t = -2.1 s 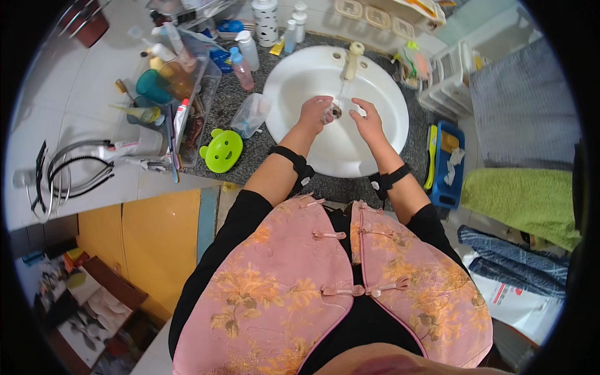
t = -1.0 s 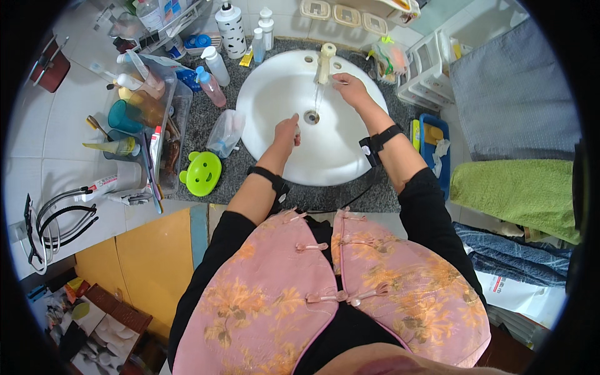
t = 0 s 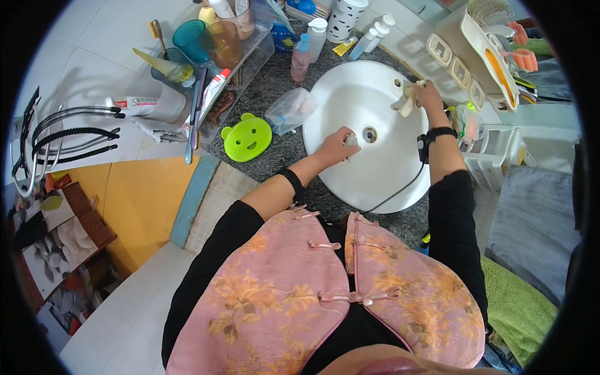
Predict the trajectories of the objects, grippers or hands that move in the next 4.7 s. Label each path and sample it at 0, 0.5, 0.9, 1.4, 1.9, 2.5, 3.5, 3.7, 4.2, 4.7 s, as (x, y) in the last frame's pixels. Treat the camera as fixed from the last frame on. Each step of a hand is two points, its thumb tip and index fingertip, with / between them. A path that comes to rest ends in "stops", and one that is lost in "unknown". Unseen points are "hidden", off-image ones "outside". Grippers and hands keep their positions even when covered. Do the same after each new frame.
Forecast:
crumpled white wipe: (351, 141) (355, 141) (363, 152) (359, 158) (340, 161) (306, 141) (412, 168) (427, 160) (399, 156) (306, 94)
translucent soap pouch with blue trim: (291, 110) (291, 110) (303, 103) (263, 124) (244, 137) (250, 131) (411, 127) (431, 123) (443, 105) (443, 105)
green frog soap dish: (247, 138) (247, 138) (247, 138) (247, 138) (247, 138) (255, 133) (410, 138) (428, 134) (441, 110) (441, 110)
left hand: (358, 148)/(353, 137) (332, 130)/(332, 113) (304, 108)/(293, 90) (252, 131)/(255, 118) (238, 146)/(220, 130) (241, 142)/(218, 122) (352, 131)/(353, 107) (328, 134)/(336, 124) (337, 140)/(343, 133) (297, 104)/(307, 91)
right hand: (413, 84)/(426, 82) (358, 141)/(356, 127) (368, 153)/(364, 140) (364, 157)/(361, 145) (331, 152)/(335, 153) (300, 136)/(296, 119) (416, 152)/(416, 145) (432, 146)/(429, 143) (408, 140)/(401, 138) (373, 155)/(369, 146)

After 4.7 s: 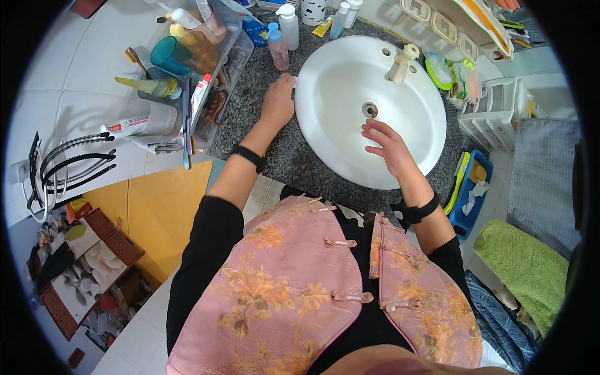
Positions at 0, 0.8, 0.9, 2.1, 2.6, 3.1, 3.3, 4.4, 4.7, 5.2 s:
crumpled white wipe: (293, 82) (313, 108) (314, 115) (260, 129) (359, 195) (439, 140) (436, 151) (451, 137) stops
left hand: (287, 93)/(294, 78) (308, 105)/(313, 101) (308, 117)/(314, 113) (264, 141)/(269, 126) (344, 190)/(352, 188) (359, 134)/(367, 117) (328, 124)/(333, 118) (329, 128)/(329, 127) stops
right hand: (371, 130)/(367, 122) (365, 144)/(358, 138) (365, 144)/(358, 139) (353, 160)/(348, 152) (364, 174)/(361, 166) (432, 143)/(436, 131) (432, 152)/(433, 145) (454, 116)/(455, 105) (452, 117)/(450, 110) (452, 112)/(448, 118)

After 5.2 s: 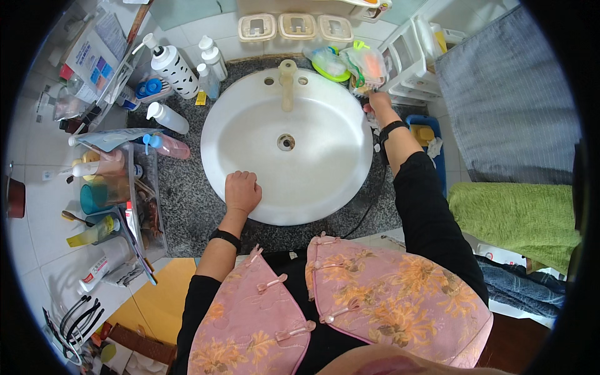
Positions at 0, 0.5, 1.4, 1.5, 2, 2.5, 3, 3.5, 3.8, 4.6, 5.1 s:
crumpled white wipe: (375, 122) (375, 122) (375, 122) (375, 122) (375, 122) (372, 117) (350, 74) (363, 61) (356, 62) (355, 65) (357, 86)
translucent soap pouch with blue trim: (328, 61) (328, 61) (328, 61) (328, 61) (328, 61) (328, 61) (327, 59) (298, 58) stops
green frog soap dish: (331, 67) (331, 67) (331, 67) (331, 67) (331, 67) (331, 67) (332, 67) (311, 66) stops
pink and gray tiered soap rack: (366, 68) (368, 68) (385, 128) (376, 131) (295, 163) (253, 169) (248, 167) (245, 174) (246, 178) (244, 179) (248, 173)
left hand: (254, 184)/(253, 184) (255, 184)/(253, 184) (256, 180)/(254, 181) (256, 180)/(254, 179) (269, 152)/(274, 142) (224, 158)/(227, 149) (223, 163)/(226, 155) (220, 170)/(223, 159) (219, 173)/(223, 163) (219, 174)/(223, 165) (224, 169)/(225, 157)
right hand: (368, 92)/(368, 100) (370, 92)/(367, 97) (382, 136)/(380, 136) (373, 136)/(371, 135) (320, 158)/(315, 154) (376, 123)/(373, 116) (349, 75)/(347, 74) (362, 71)/(368, 61) (353, 74)/(353, 61) (356, 78)/(352, 68) (356, 95)/(352, 91)

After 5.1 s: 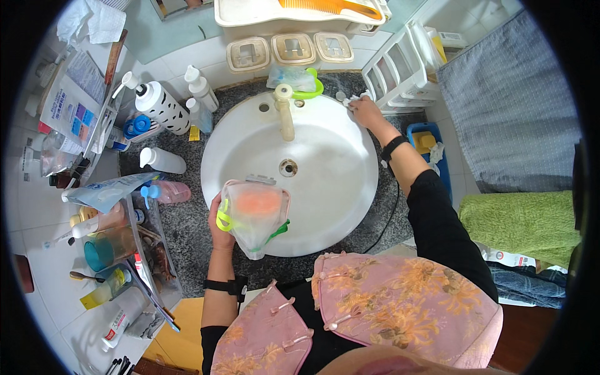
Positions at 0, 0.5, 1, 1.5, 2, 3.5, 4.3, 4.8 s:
crumpled white wipe: (353, 100) (336, 75) (378, 126) (359, 112) (371, 146) (378, 150) stops
pink and gray tiered soap rack: (256, 211) (255, 212) (259, 202) (260, 200) (258, 180) (281, 180) (249, 171) (281, 165)
left hand: (228, 205)/(227, 192) (227, 205)/(226, 192) (231, 200)/(228, 187) (231, 199)/(227, 186) (227, 194)/(225, 181) (258, 201)/(253, 188) (236, 202)/(230, 188) (268, 201)/(255, 186)
right hand: (353, 109)/(348, 105) (330, 94)/(330, 81) (370, 141)/(375, 136) (363, 115)/(364, 102) (371, 144)/(372, 129) (312, 204)/(298, 200) (310, 195)/(300, 189) (272, 196)/(267, 172)

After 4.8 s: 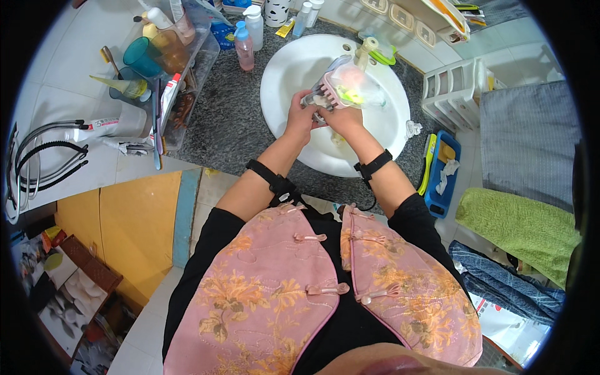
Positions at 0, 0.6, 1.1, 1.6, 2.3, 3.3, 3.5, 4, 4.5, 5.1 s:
crumpled white wipe: (412, 129) (412, 129) (412, 129) (412, 129) (412, 129) (369, 104) (360, 108) (336, 118) (342, 116) (337, 109)
pink and gray tiered soap rack: (343, 87) (341, 94) (341, 92) (348, 99) (325, 73) (352, 79) (356, 86) (366, 95) (367, 88) (380, 89)
left hand: (317, 108)/(312, 92) (316, 113)/(311, 101) (316, 109)/(310, 96) (321, 110)/(317, 95) (305, 95)/(306, 81) (325, 101)/(318, 82) (328, 106)/(317, 86) (333, 109)/(336, 93) (331, 96)/(339, 82) (339, 97)/(348, 80)
right hand: (320, 108)/(327, 89) (318, 115)/(324, 97) (323, 111)/(325, 105) (332, 110)/(334, 98) (349, 124)/(351, 107) (364, 105)/(366, 96) (348, 103)/(350, 93) (334, 108)/(335, 97) (339, 116)/(335, 107) (338, 106)/(341, 94)

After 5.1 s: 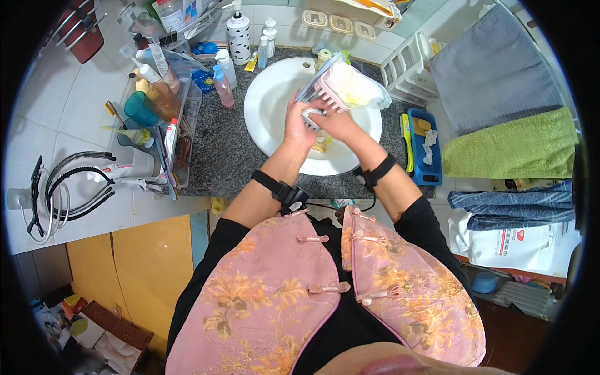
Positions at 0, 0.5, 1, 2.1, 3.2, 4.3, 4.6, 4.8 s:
crumpled white wipe: (310, 115) (295, 127) (279, 140) (268, 137) hidden (312, 119) (336, 94) hidden
pink and gray tiered soap rack: (338, 88) (326, 88) (309, 101) (296, 98) (304, 92) (293, 78) stops
left hand: (309, 105)/(312, 90) (294, 110)/(290, 94) (275, 114)/(275, 103) (264, 108)/(276, 108) (269, 103)/(274, 97) (289, 107)/(284, 90) (298, 114)/(293, 100) (296, 106)/(291, 103)
right hand: (311, 114)/(310, 103) (318, 102)/(315, 84) (285, 139)/(280, 134) (274, 130)/(263, 127) (290, 117)/(287, 111) (314, 109)/(306, 105) (332, 83)/(324, 81) (316, 96)/(308, 95)

